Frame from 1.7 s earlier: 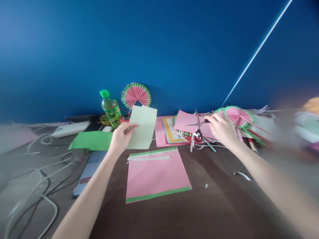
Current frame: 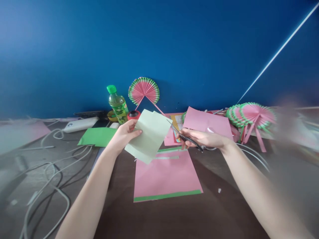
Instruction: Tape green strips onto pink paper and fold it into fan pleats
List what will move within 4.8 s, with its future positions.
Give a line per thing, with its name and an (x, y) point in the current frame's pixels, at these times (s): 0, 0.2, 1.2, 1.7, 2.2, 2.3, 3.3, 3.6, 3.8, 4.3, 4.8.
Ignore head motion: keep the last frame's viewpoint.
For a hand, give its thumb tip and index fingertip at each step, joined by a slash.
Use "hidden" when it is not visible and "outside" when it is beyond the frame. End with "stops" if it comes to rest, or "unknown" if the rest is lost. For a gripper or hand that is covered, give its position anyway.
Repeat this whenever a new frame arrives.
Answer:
pale green paper sheet: (149, 136) (149, 136) (149, 138) (149, 138) (149, 138) (149, 138) (140, 147) (145, 158) stops
black-handled scissors: (182, 135) (182, 135) (182, 135) (181, 134) (181, 132) (181, 132) (190, 142) (184, 149) (183, 154) (182, 156) (182, 157)
left hand: (143, 130)/(143, 124) (144, 132)/(144, 125) (144, 132)/(146, 125) (144, 132)/(145, 125) (144, 132)/(145, 125) (145, 132)/(145, 126) (142, 133)/(141, 133) (151, 142)/(150, 143) (153, 144)/(152, 145) stops
right hand: (184, 142)/(176, 140) (185, 142)/(175, 139) (185, 142)/(174, 136) (185, 140)/(175, 137) (184, 137)/(175, 136) (185, 138)/(175, 135) (195, 149)/(187, 148) (190, 156)/(182, 156) (191, 159)/(183, 161) stops

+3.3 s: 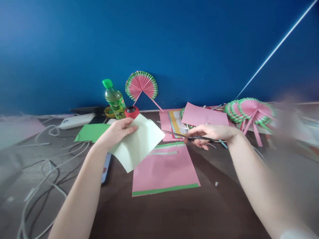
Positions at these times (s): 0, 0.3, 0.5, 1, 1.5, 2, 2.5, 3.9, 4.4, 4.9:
pale green paper sheet: (137, 142) (143, 153) (145, 155) (145, 155) (144, 155) (139, 123) hidden (157, 133) stops
black-handled scissors: (188, 137) (182, 144) (181, 149) (181, 151) (180, 152) (192, 129) (197, 126) (206, 135) stops
white tape roll: hidden hidden hidden hidden hidden (131, 137) hidden (157, 131) (161, 132) (160, 127)
left hand: (140, 128)/(139, 128) (149, 138)/(148, 138) (151, 139)/(150, 141) (152, 140)/(150, 141) (151, 142)/(150, 143) (128, 123)/(121, 113) unknown
right hand: (193, 144)/(185, 143) (188, 151)/(181, 151) (189, 154)/(181, 156) (188, 155)/(181, 157) (189, 156)/(179, 157) (191, 134)/(185, 131) (201, 132)/(197, 129) (171, 132)/(166, 125) (172, 129)/(169, 121) (169, 134)/(161, 128)

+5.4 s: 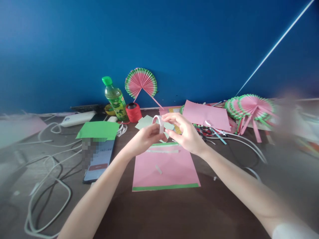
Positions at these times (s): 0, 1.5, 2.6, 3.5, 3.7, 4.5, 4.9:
white tape roll: (158, 124) hidden (136, 134) stops
long pale green paper strip: (159, 151) (159, 151) (152, 153) (150, 159) stops
short pale green paper strip: (159, 170) (159, 170) hidden hidden hidden (177, 163) (178, 163)
right hand: (168, 130)/(163, 124) (169, 130)/(170, 131) (164, 173)/(161, 150) (181, 162)/(173, 143) (180, 164)/(171, 144) (178, 164)/(168, 143) (179, 163)/(170, 143)

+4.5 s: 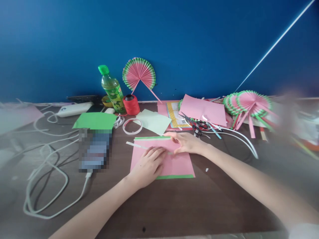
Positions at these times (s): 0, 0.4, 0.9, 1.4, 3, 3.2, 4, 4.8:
left hand: (161, 164)/(169, 152) (162, 164)/(169, 154) (161, 164)/(170, 153) (159, 161)/(166, 150) (165, 145)/(165, 150) (168, 147)/(166, 150) stops
right hand: (171, 156)/(163, 135) (173, 154)/(165, 136) (173, 155)/(164, 136) (175, 142)/(170, 132) (182, 139)/(177, 141) stops

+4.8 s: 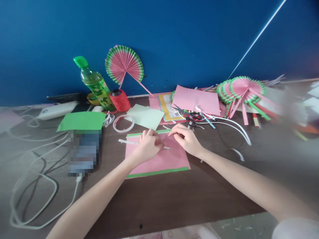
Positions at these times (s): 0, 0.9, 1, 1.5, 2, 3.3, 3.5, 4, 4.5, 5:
long pale green paper strip: (135, 143) (135, 144) (135, 144) (135, 143) (136, 143) (162, 141) (162, 141) (163, 139) (160, 134) (161, 137)
short pale green paper strip: (166, 147) (165, 148) (165, 148) (165, 148) hidden (169, 139) (168, 138) (167, 134) (166, 131) hidden
left hand: (162, 144)/(160, 148) (161, 144)/(159, 149) (161, 144)/(159, 149) (161, 144)/(159, 149) (161, 144)/(159, 147) (159, 144)/(161, 146) (164, 143)/(164, 147) (165, 141)/(165, 146) (161, 137)/(161, 143) (163, 139)/(164, 141)
right hand: (175, 135)/(169, 138) (167, 144)/(169, 143) (167, 146)/(169, 144) (165, 148)/(169, 145) (166, 148)/(167, 146) (165, 142)/(164, 142) (165, 141)/(169, 146) (168, 135)/(171, 143) (177, 127)/(174, 128) (168, 136)/(165, 139)

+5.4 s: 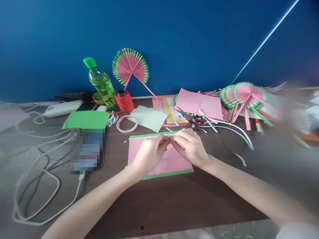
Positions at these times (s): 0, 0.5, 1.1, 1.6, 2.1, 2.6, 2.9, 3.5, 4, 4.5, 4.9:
long pale green paper strip: (166, 137) (166, 139) (166, 139) (167, 138) (160, 130) (160, 129) (158, 131) (158, 131) (158, 127) (149, 138) (147, 137)
short pale green paper strip: hidden hidden hidden (171, 135) (164, 124) (164, 123) (174, 115) (170, 117) hidden hidden hidden
left hand: (168, 142)/(170, 143) (166, 144)/(171, 144) (167, 142)/(170, 143) (166, 142)/(169, 142) (159, 133)/(163, 131) (158, 131)/(161, 128) (157, 134)/(159, 132) (158, 134)/(159, 138) (157, 129)/(161, 131) (158, 133)/(162, 134) (158, 133)/(163, 134)
right hand: (172, 140)/(173, 145) (174, 141)/(173, 147) (173, 140)/(170, 142) (179, 133)/(177, 137) (197, 106)/(191, 107) (164, 119)/(166, 123) (177, 108)/(179, 113) (187, 98)/(185, 98) (163, 126)/(161, 131) (163, 129)/(163, 135) (167, 130)/(164, 136)

